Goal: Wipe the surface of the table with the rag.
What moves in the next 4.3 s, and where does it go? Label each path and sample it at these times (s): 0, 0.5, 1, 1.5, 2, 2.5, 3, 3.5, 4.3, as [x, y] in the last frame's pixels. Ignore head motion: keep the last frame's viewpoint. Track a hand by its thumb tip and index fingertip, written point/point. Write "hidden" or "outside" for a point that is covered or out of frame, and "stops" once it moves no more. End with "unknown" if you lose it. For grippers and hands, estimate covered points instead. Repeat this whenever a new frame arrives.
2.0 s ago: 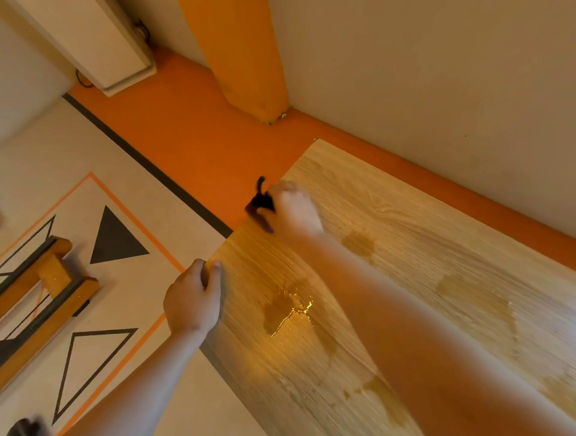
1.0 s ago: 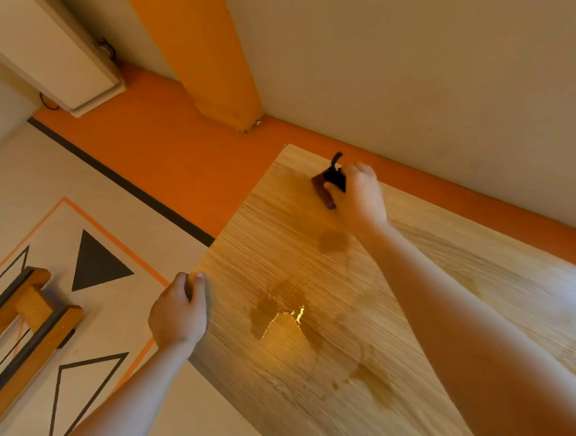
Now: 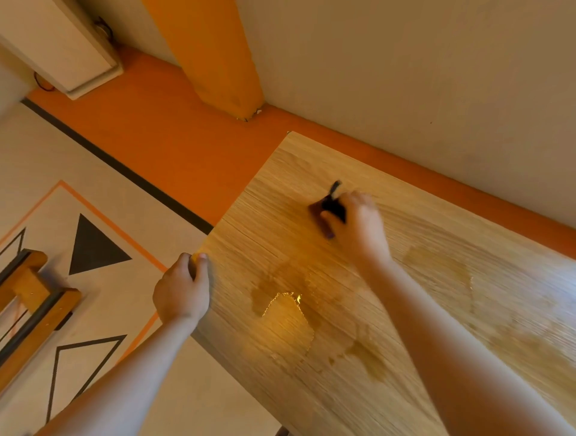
purple and black cleaning rag: [328, 211] [253, 222] [232, 208] [193, 253] [165, 300] [167, 287] [168, 312] [190, 336] [274, 227]
left hand: [197, 253]/[198, 272] [199, 253]/[197, 275] [199, 253]/[197, 275] [206, 312]/[177, 310] [216, 338]/[213, 337] [214, 339]/[218, 334] [241, 371]/[250, 359] [236, 379]/[253, 369] [238, 368]/[254, 369]
right hand: [330, 210]/[336, 199] [256, 219]/[259, 204] [233, 204]/[235, 194] [194, 248]/[197, 234] [161, 297]/[168, 284] [162, 283]/[167, 271] [165, 311]/[168, 297] [187, 335]/[185, 315] [275, 228]/[281, 218]

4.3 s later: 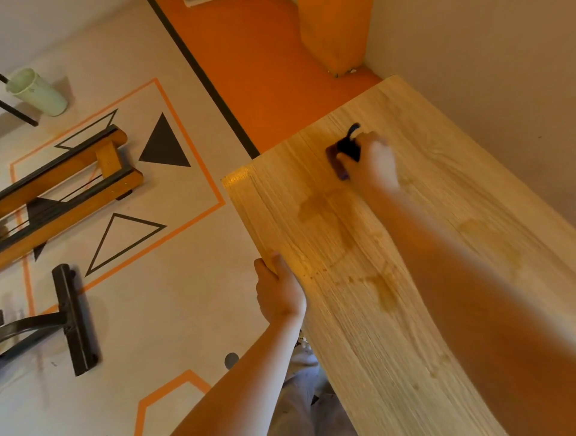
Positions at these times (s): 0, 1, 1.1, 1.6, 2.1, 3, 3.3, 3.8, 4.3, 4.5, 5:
purple and black cleaning rag: [344, 154] [322, 134] [381, 115] [352, 171] [413, 163] [472, 200] [521, 229] [468, 203] [379, 175] [332, 188] [309, 187]
right hand: [345, 154]/[353, 149] [324, 133]/[326, 130] [385, 113]/[393, 106] [358, 170]/[364, 160] [421, 162]/[431, 153] [474, 199]/[484, 191] [521, 229]/[535, 225] [470, 205]/[480, 199] [383, 176]/[389, 167] [335, 188]/[340, 177] [310, 185]/[315, 177]

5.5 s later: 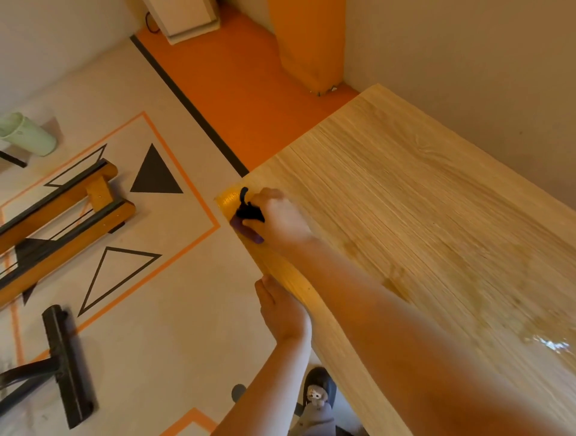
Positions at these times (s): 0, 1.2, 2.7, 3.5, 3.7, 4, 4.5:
purple and black cleaning rag: [248, 218] [334, 225] [456, 214] outside outside [403, 263] [429, 254]
left hand: [265, 278]/[282, 275] [314, 352]/[340, 350] [315, 349]/[348, 351] [316, 348]/[330, 345] [315, 350]/[320, 343] [316, 351]/[324, 345] [321, 362]/[345, 351]
right hand: [248, 214]/[251, 204] [332, 225]/[335, 210] [458, 212]/[464, 206] outside outside [403, 263]/[406, 249] [431, 253]/[436, 243]

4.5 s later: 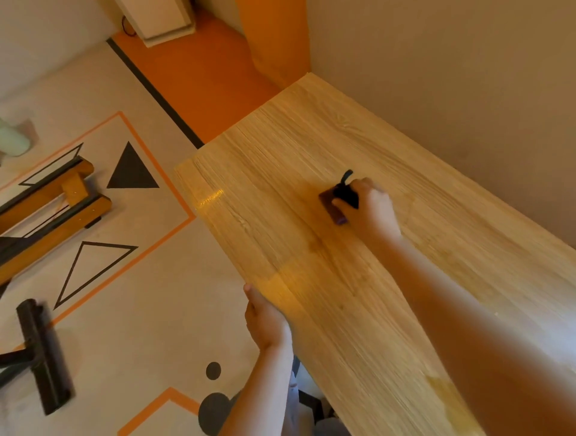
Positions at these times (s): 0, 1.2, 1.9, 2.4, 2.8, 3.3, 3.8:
purple and black cleaning rag: [339, 200] [328, 250] [314, 272] [398, 223] [380, 201] [354, 209] [363, 184]
left hand: [250, 286]/[274, 281] [262, 215]/[254, 200] stops
right hand: [339, 197]/[345, 191] [326, 249]/[334, 240] [313, 272]/[324, 263] [400, 224]/[412, 220] [381, 200]/[391, 195] [354, 207]/[362, 198] [365, 182]/[375, 178]

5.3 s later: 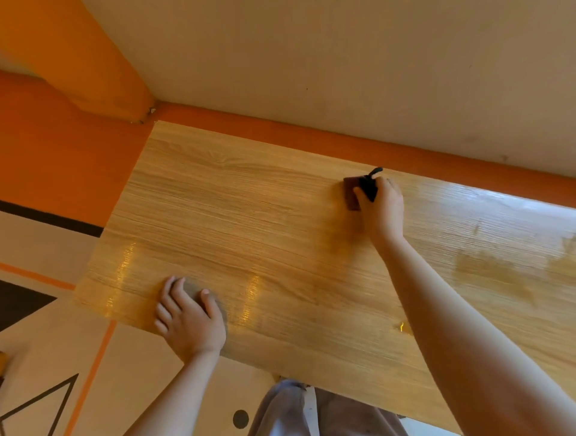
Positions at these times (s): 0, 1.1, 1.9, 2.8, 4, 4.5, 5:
purple and black cleaning rag: [361, 190] [291, 261] [390, 300] [275, 342] outside [480, 379] [417, 331]
left hand: [203, 294]/[183, 284] [204, 296]/[183, 284] [203, 296]/[183, 284] [203, 295]/[185, 284] [345, 307]/[337, 279] stops
right hand: [363, 188]/[368, 187] [294, 259]/[301, 252] [386, 300]/[392, 302] [273, 345]/[282, 342] outside [476, 380]/[485, 385] [413, 332]/[423, 337]

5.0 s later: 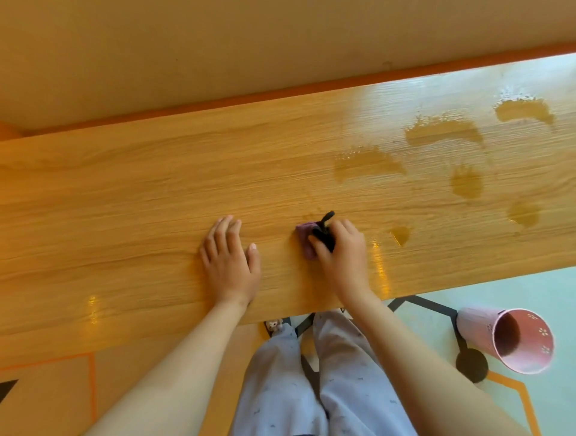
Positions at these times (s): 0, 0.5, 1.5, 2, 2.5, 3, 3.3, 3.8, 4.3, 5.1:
purple and black cleaning rag: [316, 236] [293, 231] [338, 177] [399, 144] [399, 115] [388, 96] [321, 99] [437, 77] [405, 95] [387, 163]
left hand: [250, 246]/[237, 225] [250, 247]/[237, 226] [251, 246]/[236, 228] [253, 232]/[240, 216] [280, 160]/[269, 144] [281, 160]/[269, 144] [281, 160]/[268, 143] [348, 172]/[328, 152] [357, 201]/[336, 180] [343, 214]/[330, 188]
right hand: [314, 239]/[322, 239] [296, 234]/[304, 231] [338, 182]/[344, 178] [401, 146]/[408, 144] [399, 115]/[404, 116] [390, 96]/[396, 95] [325, 99]/[328, 98] [441, 73]/[444, 73] [405, 93]/[402, 86] [387, 163]/[386, 152]

